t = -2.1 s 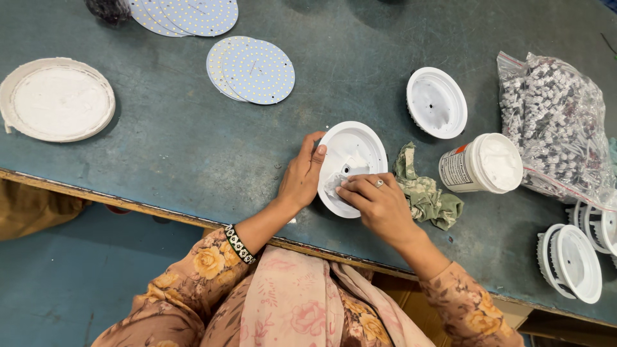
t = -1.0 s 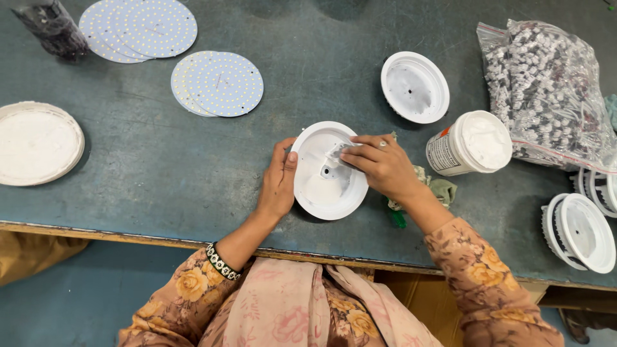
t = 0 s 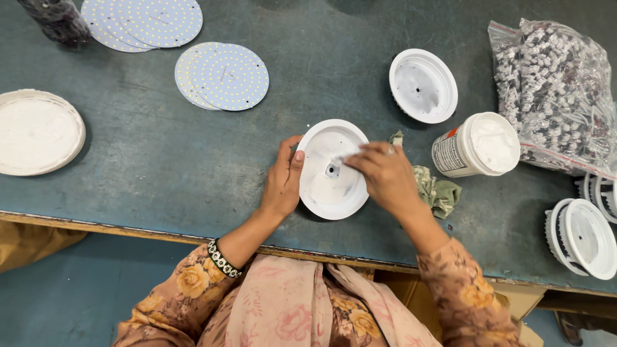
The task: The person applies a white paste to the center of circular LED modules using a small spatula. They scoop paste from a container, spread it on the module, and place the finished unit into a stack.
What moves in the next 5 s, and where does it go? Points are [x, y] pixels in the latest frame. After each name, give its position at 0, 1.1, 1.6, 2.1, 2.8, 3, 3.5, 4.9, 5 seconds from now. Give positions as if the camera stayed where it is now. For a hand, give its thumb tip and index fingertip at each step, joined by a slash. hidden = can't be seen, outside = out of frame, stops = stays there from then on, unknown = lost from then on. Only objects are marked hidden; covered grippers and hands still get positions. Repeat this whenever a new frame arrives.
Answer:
white round lamp housing: [334, 170] [328, 169] [329, 173] [336, 171] [351, 175] stops
small flat spatula: [344, 161] [328, 159] [328, 196] [336, 189] [391, 169] [389, 172] [375, 197] [373, 207] [365, 204]
round LED board: [232, 77] [232, 77] [232, 77] [232, 77] [232, 77] [233, 76] [307, 176] [324, 181] [324, 185]
left hand: [298, 152]/[302, 140] [299, 152]/[300, 140] [297, 154]/[298, 141] [300, 152]/[301, 140] [271, 110]/[248, 39] [270, 101]/[249, 40] [275, 159]/[310, 122] [286, 144]/[339, 132] [291, 145]/[348, 135]
right hand: [363, 169]/[348, 161] [334, 160]/[330, 156] [350, 204]/[330, 196] [354, 200]/[340, 189] [400, 171]/[398, 166] [399, 175]/[398, 171] [381, 207]/[377, 194] [379, 220]/[377, 207] [374, 217]/[365, 206]

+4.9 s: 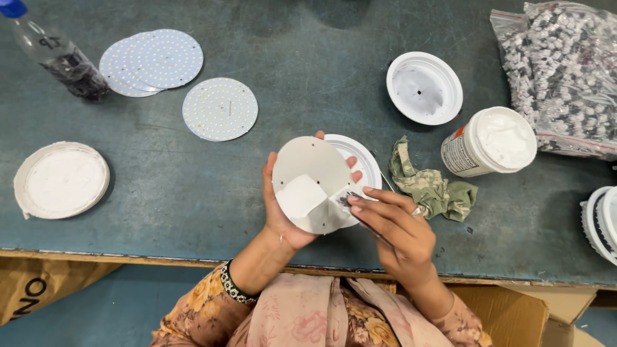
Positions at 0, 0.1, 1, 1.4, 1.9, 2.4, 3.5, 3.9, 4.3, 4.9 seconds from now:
small flat spatula: [355, 205] [346, 204] [347, 200] [341, 217] [353, 195] [332, 198] [313, 231] [313, 209] [318, 195] [344, 198]
round LED board: [315, 184] [315, 189] [314, 191] [313, 185] [307, 178] [300, 172] [291, 171] [293, 170] [290, 170] [296, 168]
left hand: [266, 153]/[321, 135] [270, 153]/[327, 137] [286, 146]/[335, 142] [285, 141]/[331, 142] [271, 155]/[297, 123] [272, 163]/[278, 124] [242, 157]/[272, 116] [251, 158]/[276, 115] [252, 162]/[271, 115] [245, 137]/[297, 119]
right hand: [364, 218]/[357, 205] [358, 216]/[345, 205] [365, 213]/[354, 202] [359, 229]/[344, 220] [369, 209]/[363, 197] [344, 205]/[335, 191] [335, 246]/[318, 237] [335, 218]/[322, 207] [339, 203]/[330, 191] [351, 207]/[347, 200]

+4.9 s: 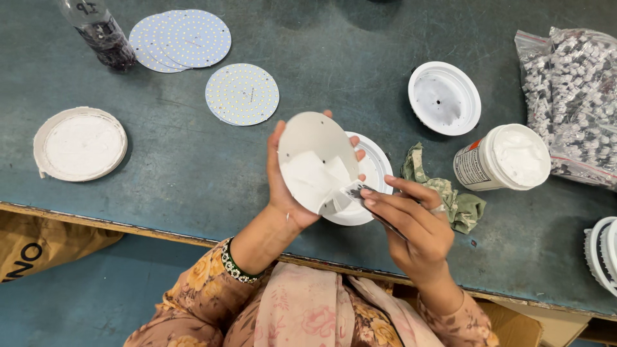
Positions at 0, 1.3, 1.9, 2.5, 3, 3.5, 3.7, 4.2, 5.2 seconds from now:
small flat spatula: [366, 197] [429, 203] [534, 147] [551, 145] [592, 156] [440, 178] [408, 173] [403, 178] [406, 180]
round LED board: [319, 163] [324, 162] [309, 158] [309, 155] [337, 165] [383, 186] [381, 188] [364, 181] [372, 190]
left hand: [275, 126]/[327, 114] [278, 137]/[322, 107] [256, 130]/[315, 119] [262, 126]/[316, 116] [299, 131]/[347, 128] [350, 150]/[393, 144] [351, 166]/[384, 137] [332, 175]/[361, 128] [368, 226]/[368, 135]
right hand: [372, 207]/[370, 198] [433, 213]/[439, 207] [544, 154]/[537, 143] [581, 153]/[567, 146] [604, 162]/[602, 154] [449, 185]/[447, 174] [414, 191]/[419, 175] [419, 195]/[410, 175] [410, 183]/[408, 170]

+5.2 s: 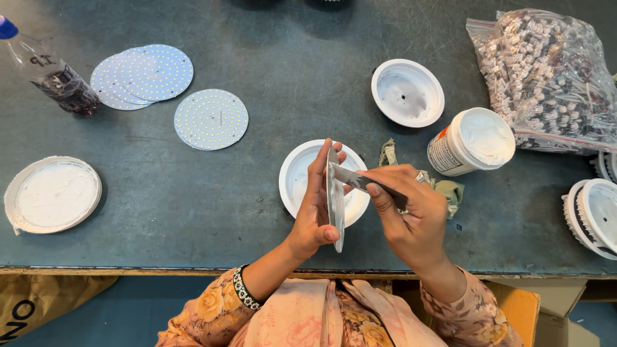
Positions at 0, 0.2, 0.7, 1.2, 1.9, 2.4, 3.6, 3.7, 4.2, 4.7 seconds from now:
small flat spatula: [364, 183] [356, 184] [328, 186] [318, 192] [323, 211] [362, 204] [340, 206] [335, 208] [367, 180] [355, 170]
round LED board: [335, 198] [334, 194] [322, 191] [316, 188] [310, 182] [321, 193] [333, 200] [331, 198] [325, 197] [320, 201]
left hand: [332, 236]/[326, 143] [331, 234]/[320, 142] [301, 218]/[309, 139] [284, 200]/[305, 141] [283, 189]/[294, 138] [274, 178]/[335, 144] [308, 204]/[339, 149] [306, 201]/[333, 148] [287, 180]/[334, 151] [293, 197]/[333, 154]
right hand: [368, 186]/[365, 173] [362, 190]/[357, 173] [340, 202]/[336, 189] [332, 210]/[325, 193] [339, 230]/[333, 213] [379, 218]/[374, 203] [356, 217]/[355, 208] [350, 223]/[347, 211] [384, 190]/[377, 178] [363, 179]/[364, 169]

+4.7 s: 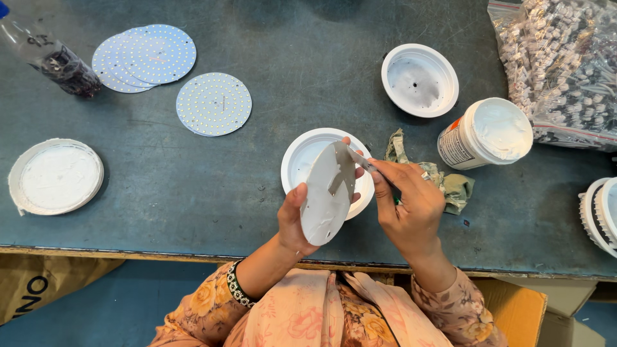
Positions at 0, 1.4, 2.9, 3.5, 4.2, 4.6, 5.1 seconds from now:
white round lamp housing: [327, 174] [327, 174] [327, 174] [327, 174] [345, 173] [370, 43] outside
small flat spatula: [365, 162] [333, 176] [341, 172] [443, 207] [431, 230] [418, 211] [419, 209]
round LED board: [328, 193] [283, 191] [322, 188] [364, 179] [353, 172] [375, 43] outside
left hand: [300, 188]/[343, 144] [263, 146]/[326, 136] [277, 161]/[332, 131] [373, 201]/[367, 137] [310, 158]/[304, 145] [328, 40]/[323, 32] outside
right hand: [373, 171]/[375, 161] [344, 189]/[334, 178] [357, 189]/[350, 177] [452, 214]/[450, 203] [448, 220]/[436, 220] [437, 207]/[426, 203] [435, 203]/[425, 195]

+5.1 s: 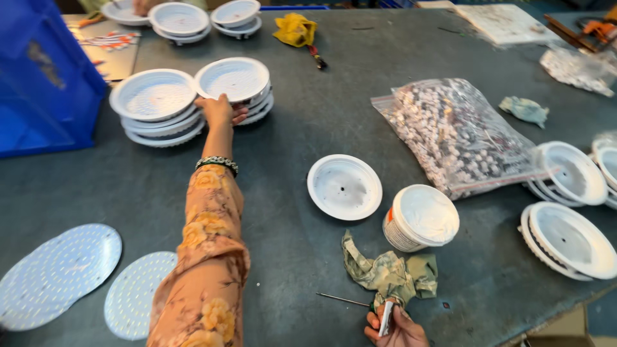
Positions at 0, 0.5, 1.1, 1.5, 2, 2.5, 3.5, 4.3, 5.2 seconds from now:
small flat spatula: [387, 317] [374, 317] [433, 225] [448, 222] [436, 223] [445, 223] [260, 312] [304, 327] [265, 314]
white round lamp housing: [344, 187] [333, 193] [256, 308] [254, 314] [254, 314] [254, 314] [281, 323] [283, 328] [281, 330]
left hand: [222, 93]/[209, 94] [324, 234]/[326, 226] outside/[239, 346] outside outside/[195, 345] outside [245, 329]/[236, 341] [246, 331]/[236, 336] [242, 320]/[241, 334]
right hand: [398, 303]/[386, 299] [390, 309]/[380, 305] [445, 227]/[432, 222] [464, 216]/[446, 219] [449, 226]/[443, 219] [455, 222]/[448, 216] [275, 324]/[258, 316] [321, 344]/[306, 332] [274, 320]/[264, 312]

